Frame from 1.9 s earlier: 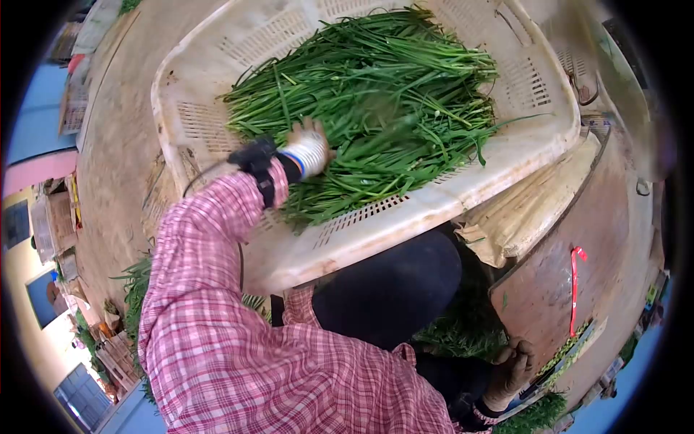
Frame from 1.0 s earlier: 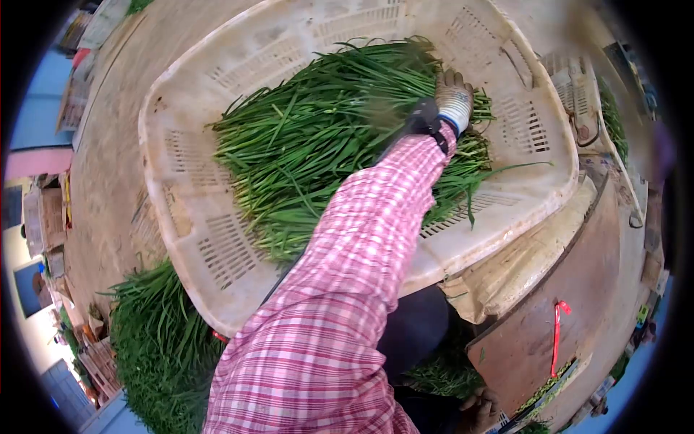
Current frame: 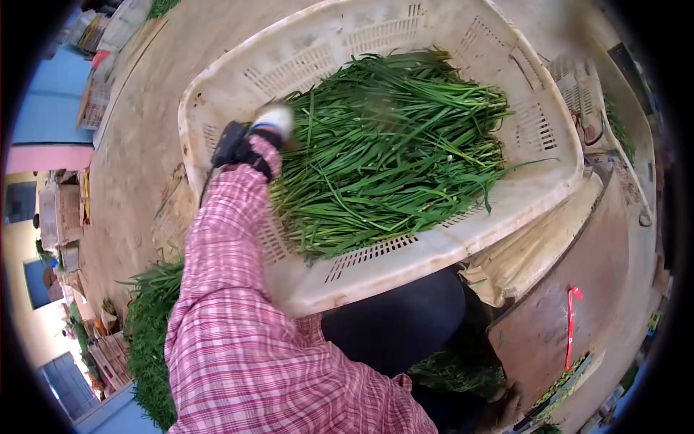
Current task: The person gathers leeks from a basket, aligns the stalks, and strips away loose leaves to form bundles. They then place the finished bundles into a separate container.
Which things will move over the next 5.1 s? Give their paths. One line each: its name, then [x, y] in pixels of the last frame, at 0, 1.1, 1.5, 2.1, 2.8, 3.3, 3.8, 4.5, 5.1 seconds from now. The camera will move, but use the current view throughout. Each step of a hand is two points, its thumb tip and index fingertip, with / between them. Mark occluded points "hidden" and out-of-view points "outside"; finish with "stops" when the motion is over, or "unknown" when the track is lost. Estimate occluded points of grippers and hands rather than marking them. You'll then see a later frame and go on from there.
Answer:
bunch of green leeks: hidden [315, 127] [313, 130] [282, 152] [305, 138] [300, 140] [292, 99] hidden outside
left hand: [298, 145]/[290, 107] [281, 146]/[275, 109] [279, 157]/[275, 131] [270, 137]/[281, 119] [272, 186]/[269, 173] [292, 144]/[297, 133] [333, 183]/[309, 151] unknown
right hand: [512, 399]/[513, 386] [508, 390]/[511, 376] [342, 170]/[339, 110] [296, 157]/[282, 114] [302, 149]/[301, 123] [301, 156]/[292, 132] [286, 90]/[291, 66] unknown

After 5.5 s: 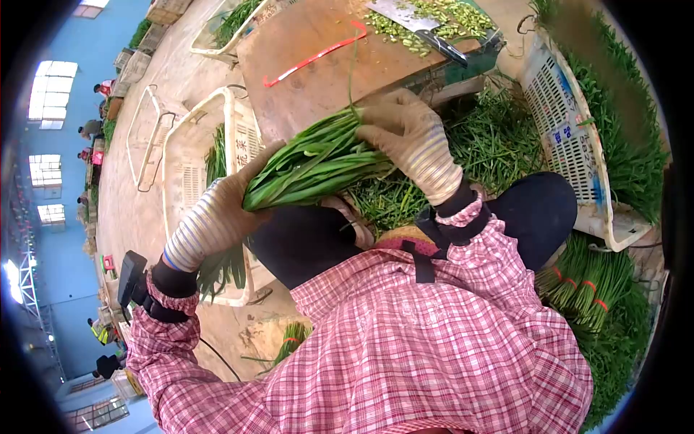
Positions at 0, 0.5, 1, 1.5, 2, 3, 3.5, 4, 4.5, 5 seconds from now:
bunch of green leeks: [298, 171] [305, 191] [306, 208] [308, 212] [308, 212] [313, 211] [308, 212] [315, 209] [317, 225] [311, 212]
left hand: [272, 206]/[278, 141] [275, 224]/[286, 170] [280, 243]/[292, 192] [294, 243]/[298, 189] [294, 250]/[295, 195] [299, 251]/[298, 200] [293, 245]/[291, 196] [297, 240]/[297, 193] [310, 249]/[313, 192] [305, 243]/[315, 213]
right hand: [364, 131]/[372, 106] [387, 133]/[389, 125] [378, 161]/[379, 154] [336, 188]/[343, 172] [380, 166]/[389, 158] [370, 160]/[374, 153] [382, 163]/[388, 159] [375, 165]/[379, 163] [348, 191]/[346, 184] [389, 147]/[389, 144]

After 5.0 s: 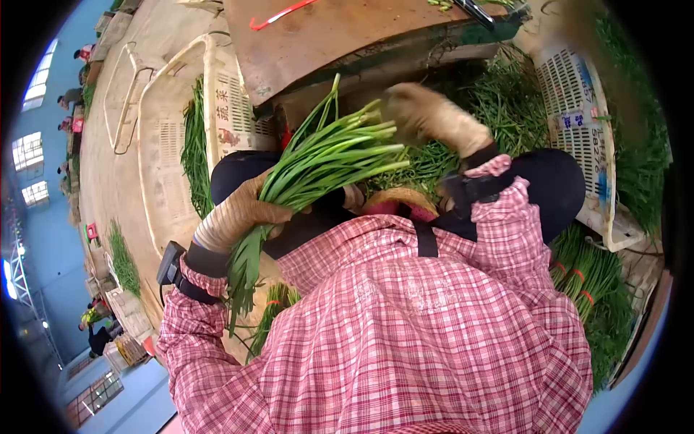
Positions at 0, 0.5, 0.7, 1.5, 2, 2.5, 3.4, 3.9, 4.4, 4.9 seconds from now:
bunch of green leeks: [301, 174] [293, 187] [296, 190] [302, 186] [305, 178] [312, 175] [317, 174] [320, 186] [321, 180] [286, 152]
left hand: [295, 212]/[306, 174] [294, 199]/[311, 195] [295, 205]/[310, 200] [318, 210]/[320, 190] [299, 195]/[319, 202] [306, 203]/[324, 195] [319, 217]/[323, 197] [313, 227]/[315, 195] [274, 210]/[300, 164] [241, 178]/[280, 152]
right hand: [398, 103]/[397, 100] [367, 140]/[364, 128] [385, 119]/[387, 115] [368, 130]/[371, 124] [381, 123]/[392, 104] [382, 140]/[384, 114] [353, 139]/[362, 111] [411, 110]/[411, 98] [402, 106]/[402, 99] [388, 123]/[386, 110]

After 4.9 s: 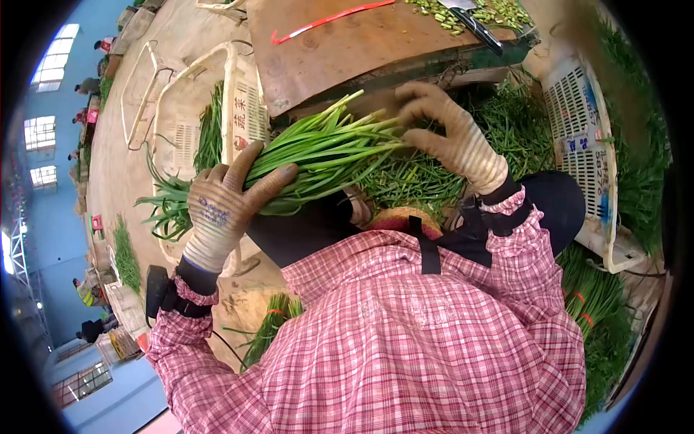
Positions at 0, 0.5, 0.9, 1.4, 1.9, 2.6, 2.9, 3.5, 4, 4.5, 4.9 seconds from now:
bunch of green leeks: [301, 163] [305, 164] [309, 156] [313, 164] [316, 166] [333, 180] [319, 170] [450, 104] [487, 124] [428, 129] [475, 128]
left hand: [256, 183]/[296, 162] [274, 182]/[318, 164] [274, 176]/[318, 155] [270, 177]/[316, 157] [270, 181]/[308, 139] [310, 213]/[319, 163] [302, 209]/[309, 190] [470, 136]/[470, 120] [493, 158]/[482, 134] [430, 141]/[429, 134] [479, 148]/[476, 144]
right hand: [398, 142]/[397, 129] [362, 115]/[374, 117] [392, 135]/[388, 118] [423, 104]/[420, 91] [464, 100]/[464, 93] [408, 151]/[401, 133] [498, 102]/[499, 95] [500, 110]/[509, 70] [570, 104]/[574, 97] [567, 100]/[579, 99] [574, 138]/[521, 74]

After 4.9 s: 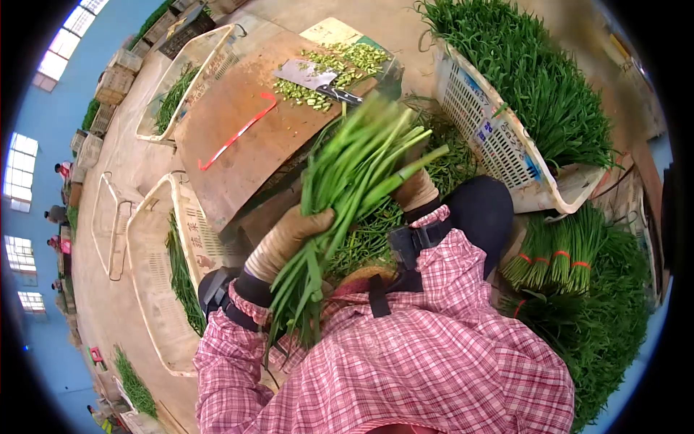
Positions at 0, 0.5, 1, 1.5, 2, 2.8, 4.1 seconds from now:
bunch of green leeks: [336, 190] [345, 193] [350, 182] [405, 113] [451, 53] [342, 167] [208, 174]
left hand: [335, 205]/[347, 200] [335, 194]/[358, 200] [355, 179]/[366, 182] [319, 213]/[331, 211] [300, 198]/[322, 195] [368, 209]/[377, 179] [213, 162]/[220, 152]
right hand: [420, 145]/[370, 120] [446, 127]/[386, 109] [382, 99]/[375, 92] [468, 10]/[458, 17] outside [369, 324]/[346, 315] [292, 202]/[280, 159]

